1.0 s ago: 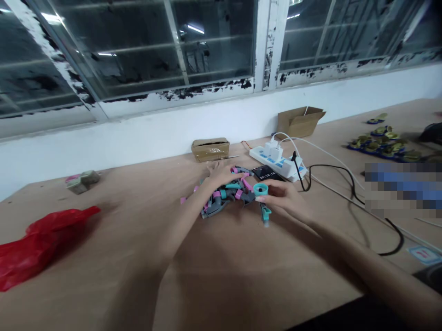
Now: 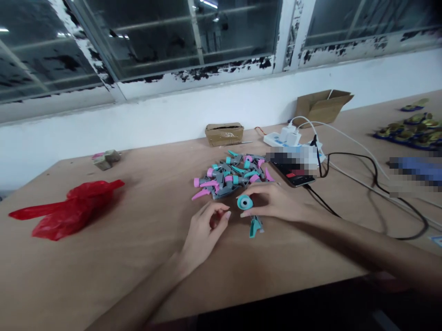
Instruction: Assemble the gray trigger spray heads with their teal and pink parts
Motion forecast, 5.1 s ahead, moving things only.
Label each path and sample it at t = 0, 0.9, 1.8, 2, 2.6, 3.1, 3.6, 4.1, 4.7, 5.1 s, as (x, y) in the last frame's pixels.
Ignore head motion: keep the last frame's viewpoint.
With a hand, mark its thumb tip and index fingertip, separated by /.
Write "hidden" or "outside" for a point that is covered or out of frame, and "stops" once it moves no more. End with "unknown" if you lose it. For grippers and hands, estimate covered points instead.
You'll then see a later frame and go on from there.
gray spray head with teal collar and trigger: (251, 213) (255, 244) (256, 242) (255, 241) (253, 229) (252, 227) (251, 230) (254, 220) (254, 228) (255, 228)
left hand: (227, 215)/(229, 213) (240, 239)/(239, 224) (246, 235)/(243, 222) (244, 235)/(242, 222) (233, 224)/(236, 227) (234, 221)/(235, 227) (233, 226)/(231, 232) (231, 208)/(234, 217) (241, 224)/(233, 225) (238, 224)/(236, 222)
right hand: (246, 217)/(242, 204) (243, 253)/(238, 235) (244, 247)/(236, 232) (243, 241)/(237, 231) (244, 223)/(238, 216) (244, 222)/(240, 215) (240, 227)/(235, 218) (247, 224)/(241, 206) (245, 234)/(236, 211) (246, 234)/(237, 212)

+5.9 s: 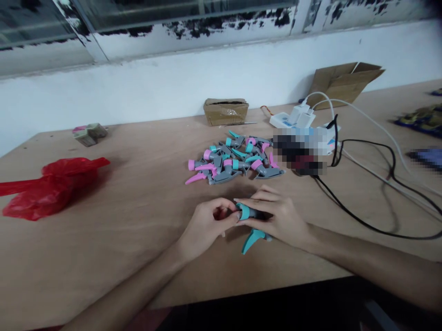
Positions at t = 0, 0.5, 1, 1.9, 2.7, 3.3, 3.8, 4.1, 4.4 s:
gray spray head with teal collar and trigger: (254, 222) (251, 224) (249, 219) (180, 189) (179, 187) stops
gray spray head with pink collar and trigger: (215, 160) (215, 160) (215, 160) (215, 160) (215, 158) (233, 175) (251, 211) (255, 215) (260, 212)
left hand: (240, 215)/(238, 217) (237, 212)/(239, 217) (232, 213)/(232, 215) (169, 187)/(165, 185) (170, 178)/(174, 176) (210, 206)/(214, 207) (241, 206)/(236, 196) (243, 210)/(242, 199) (249, 206)/(249, 196)
right hand: (242, 224)/(236, 202) (237, 226)/(235, 209) (232, 222)/(232, 210) (208, 164)/(208, 159) (203, 160)/(214, 159) (226, 178)/(222, 168) (247, 216)/(234, 204) (248, 222)/(236, 206) (252, 219)/(241, 203)

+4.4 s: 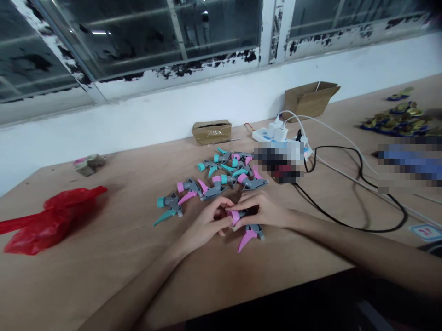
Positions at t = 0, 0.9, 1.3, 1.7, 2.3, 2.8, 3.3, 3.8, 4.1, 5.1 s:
gray spray head with pink collar and trigger: (245, 223) (243, 235) (243, 235) (244, 238) (242, 222) (243, 220) (243, 223) stops
left hand: (235, 219)/(235, 210) (232, 232)/(233, 218) (235, 233)/(234, 219) (235, 238)/(234, 225) (232, 225)/(225, 215) (231, 223)/(239, 212) (232, 218)/(236, 215) (231, 219)/(236, 217) (230, 219)/(235, 216) (229, 216)/(228, 218)
right hand: (238, 231)/(228, 217) (236, 240)/(225, 221) (236, 241)/(225, 220) (237, 245)/(227, 224) (240, 229)/(231, 209) (240, 225)/(233, 206) (239, 229)/(232, 210) (240, 232)/(231, 212) (240, 232)/(231, 211) (240, 227)/(232, 209)

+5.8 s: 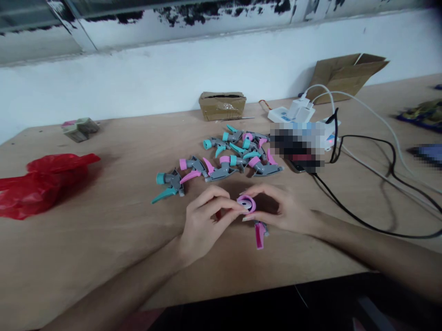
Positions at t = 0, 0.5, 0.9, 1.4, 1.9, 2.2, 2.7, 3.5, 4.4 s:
gray spray head with pink collar and trigger: (253, 214) (255, 214) (255, 216) (257, 214) (251, 212) (214, 202) (199, 193) (195, 180) (195, 180)
gray spray head with pink collar and trigger: (194, 165) (194, 165) (194, 165) (194, 165) (194, 165) (195, 171) (184, 155) (243, 224) (252, 236)
left hand: (240, 209)/(244, 209) (243, 210)/(243, 210) (239, 210)/(243, 205) (241, 211)/(240, 210) (235, 208)/(234, 211) (192, 170)/(195, 167) (174, 156)/(172, 152) (241, 228)/(231, 218) (236, 232)/(238, 217)
right hand: (249, 222)/(244, 198) (248, 222)/(245, 199) (248, 221)/(244, 201) (246, 219)/(241, 201) (240, 218)/(236, 201) (199, 210)/(201, 192) (178, 202)/(182, 183) (241, 237)/(234, 213) (238, 242)/(239, 227)

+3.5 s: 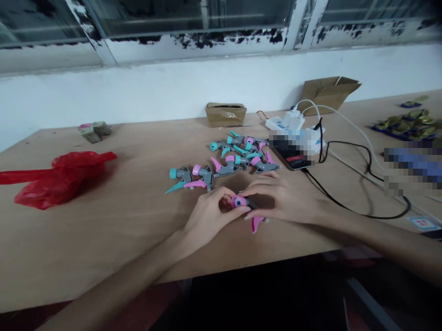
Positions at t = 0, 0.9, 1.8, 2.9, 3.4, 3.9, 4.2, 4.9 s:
gray spray head with pink collar and trigger: (249, 209) (256, 219) (256, 219) (254, 199) (253, 202) (255, 210) stops
left hand: (247, 210)/(239, 203) (243, 216)/(244, 204) (241, 215)/(244, 204) (240, 203)/(240, 192) (244, 211)/(249, 192) (241, 203)/(246, 200) (239, 200)/(244, 200) (237, 198)/(238, 202)
right hand: (248, 215)/(241, 197) (246, 223)/(245, 211) (246, 223)/(243, 209) (252, 202)/(249, 184) (250, 203)/(246, 186) (247, 214)/(240, 197) (247, 217)/(240, 199) (248, 212)/(241, 195)

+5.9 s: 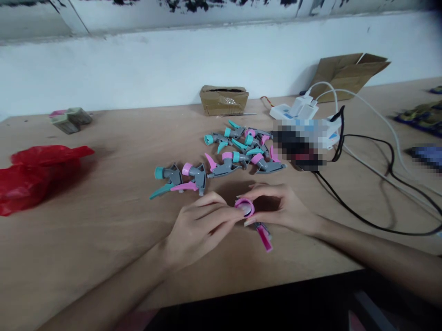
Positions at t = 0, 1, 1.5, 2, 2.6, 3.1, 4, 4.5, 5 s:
gray spray head with pink collar and trigger: (253, 218) (254, 225) (252, 224) (252, 215) (252, 225) (253, 224) (239, 217) (200, 214) (216, 225)
left hand: (234, 219)/(249, 216) (237, 219)/(238, 216) (238, 218)/(236, 216) (236, 221)/(241, 213) (240, 216)/(235, 219) (237, 217)/(241, 211) (223, 213)/(233, 208) (177, 173)/(191, 169) (231, 228)/(229, 211)
right hand: (249, 228)/(238, 200) (244, 232)/(238, 209) (242, 227)/(236, 208) (249, 224)/(243, 201) (249, 227)/(243, 208) (247, 228)/(244, 207) (231, 218)/(230, 202) (213, 153)/(217, 149) (229, 159)/(234, 155)

